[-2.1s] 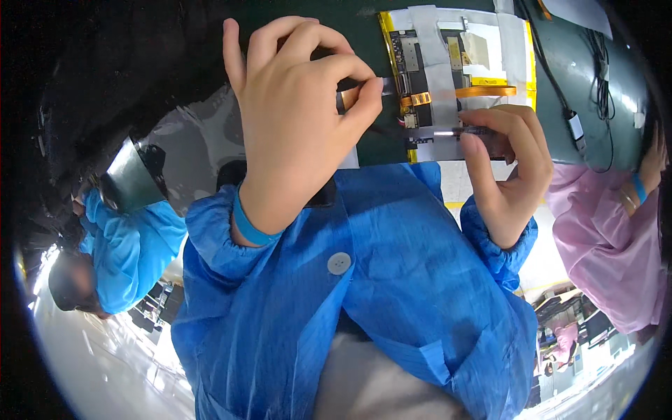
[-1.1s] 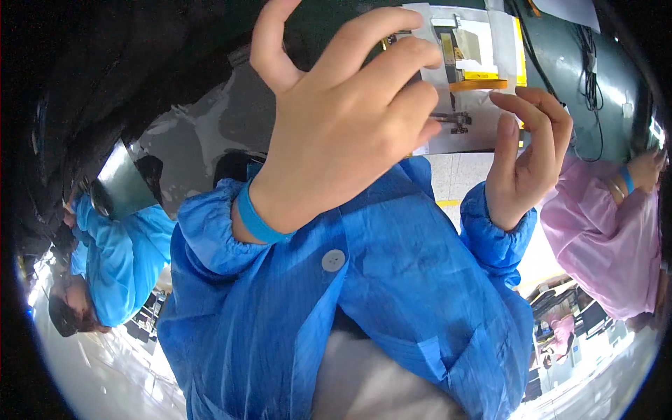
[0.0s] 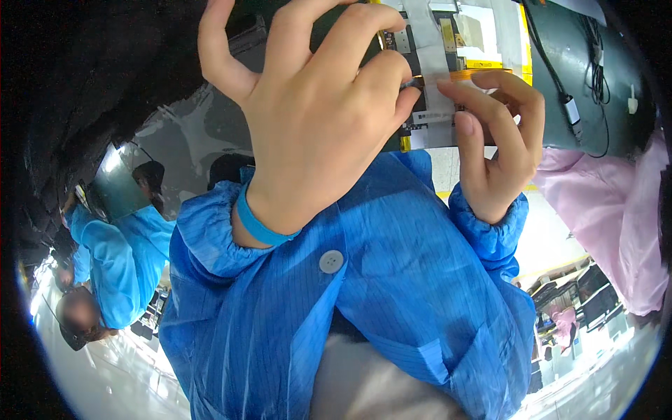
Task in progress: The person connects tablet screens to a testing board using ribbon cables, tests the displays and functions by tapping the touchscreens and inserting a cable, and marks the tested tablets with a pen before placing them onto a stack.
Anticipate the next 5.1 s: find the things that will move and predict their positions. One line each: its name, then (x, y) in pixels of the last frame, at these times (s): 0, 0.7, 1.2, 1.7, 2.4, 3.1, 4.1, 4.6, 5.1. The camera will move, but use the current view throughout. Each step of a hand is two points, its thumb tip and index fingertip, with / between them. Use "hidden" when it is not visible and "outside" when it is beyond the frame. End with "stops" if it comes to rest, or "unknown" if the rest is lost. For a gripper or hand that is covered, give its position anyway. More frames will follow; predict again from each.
tablet screen: (205, 131) (205, 131) (205, 131) (205, 131) (205, 131) (205, 131) (206, 150) (215, 137) (207, 152)
wide ribbon cable: (414, 83) (416, 87) (417, 83) (389, 77) (348, 72) stops
left hand: (405, 100)/(412, 93) (402, 101)/(407, 96) (394, 85)/(392, 85) (334, 330)/(443, 186) outside outside (176, 210)/(135, 178) (186, 208)/(139, 187) (119, 147)/(116, 143)
right hand: (447, 113)/(454, 88) (432, 132)/(433, 95) (441, 129)/(438, 88) (496, 59)/(480, 24) (500, 45)/(486, 15) (504, 47)/(496, 19) (310, 224)/(285, 211) (312, 199)/(274, 178) (295, 123)/(262, 71)

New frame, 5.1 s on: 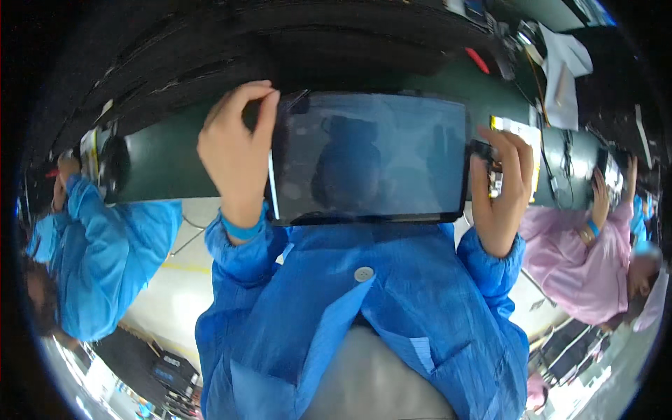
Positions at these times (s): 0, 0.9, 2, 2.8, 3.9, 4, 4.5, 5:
tablet screen: (370, 157) (376, 145) (381, 147) (369, 153) (381, 157) (381, 157) (381, 157) (384, 148)
clear protective film: hidden hidden (355, 244) (470, 166) (399, 130) (377, 147) (359, 139) (359, 139)
left hand: (270, 97)/(268, 91) (210, 143)/(239, 92) (346, 250)/(344, 244) (293, 168)/(282, 122) (343, 195)/(300, 131) (382, 241)/(354, 138) (256, 186)/(279, 142) (432, 229)/(463, 215)
right hand: (476, 162)/(486, 132) (424, 195)/(434, 187) (444, 192)/(440, 165) (494, 152)/(488, 147) (456, 200)/(450, 182) (402, 236)/(389, 201) (469, 272)/(455, 251) (480, 200)/(483, 177)

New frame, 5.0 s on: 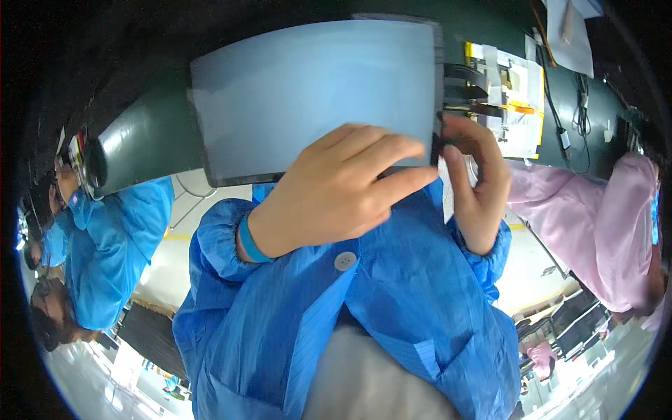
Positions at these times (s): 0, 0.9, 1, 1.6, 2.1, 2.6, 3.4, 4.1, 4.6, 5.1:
tablet screen: (320, 97) (318, 97) (318, 97) (318, 97) (318, 97) (310, 108) (317, 115) (314, 112) (299, 107) (299, 107)
black USB cable with gray plug: (546, 79) (546, 79) (546, 79) (548, 59) (583, 105) (454, 116) (449, 129) stops
left hand: (381, 191)/(420, 172) (397, 180)/(412, 163) (398, 182)/(413, 164) (246, 195)/(262, 154) (259, 212)/(255, 161) (173, 111)/(177, 77) (207, 118)/(184, 67) (169, 134)/(172, 80) (166, 155)/(142, 123) (238, 125)/(186, 64)
right hand: (452, 151)/(453, 121) (562, 114)/(565, 102) (562, 105)/(565, 93) (548, 62)/(550, 53) (578, 121)/(566, 102) (459, 129)/(471, 117) (467, 146)/(464, 130) (528, 10)/outside outside (520, 23)/(519, 10)

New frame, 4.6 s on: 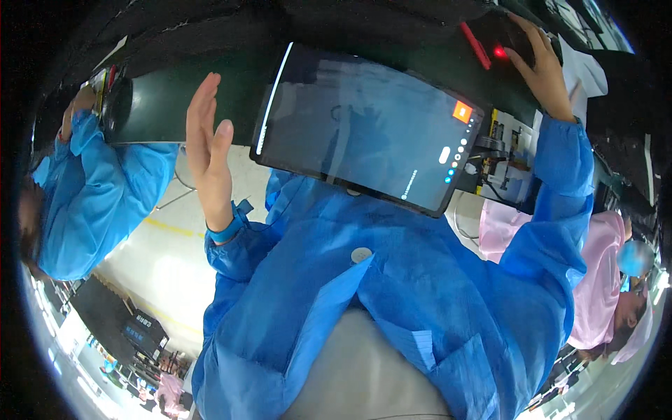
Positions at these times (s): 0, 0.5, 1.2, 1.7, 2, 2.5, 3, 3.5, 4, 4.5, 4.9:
tablet screen: (368, 126) (368, 126) (363, 128) (359, 130) (365, 132) (393, 142) (363, 141) (373, 138) (350, 145) (357, 132) (357, 132)
black USB cable with gray plug: (472, 170) (472, 170) (462, 180) (463, 181) (467, 185) (481, 204) (465, 186) (468, 179) (463, 188) stops
left hand: (230, 120)/(213, 79) (335, 120)/(316, 47) unknown
right hand: (513, 49)/(514, 17) (541, 107)/(543, 98) (470, 193)/(475, 182) (471, 195)/(473, 181) (471, 200)/(474, 188) (475, 214)/(475, 212) (463, 201)/(472, 195) (471, 193)/(472, 186) (503, 146)/(516, 129) (513, 57)/(513, 23) (516, 70)/(514, 35)

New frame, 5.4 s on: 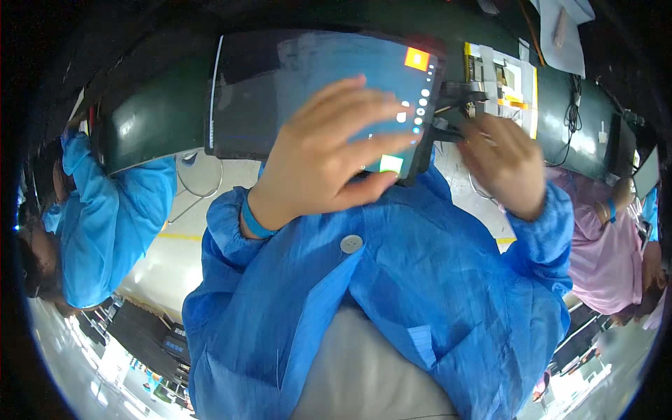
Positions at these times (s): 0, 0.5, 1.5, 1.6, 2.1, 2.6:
black USB cable with gray plug: (442, 124) (439, 133) (548, 111) (556, 115) (556, 115) hidden
left hand: (391, 174)/(410, 141) (419, 129)/(439, 51) (421, 201)/(470, 148) (414, 185)/(441, 160) (298, 212)/(292, 188) (261, 175)/(251, 138)
right hand: (465, 146)/(474, 135) (457, 148)/(453, 135) (577, 95)/(582, 85) (573, 137)/(565, 130) (508, 168)/(504, 163) (575, 202)/(581, 188)

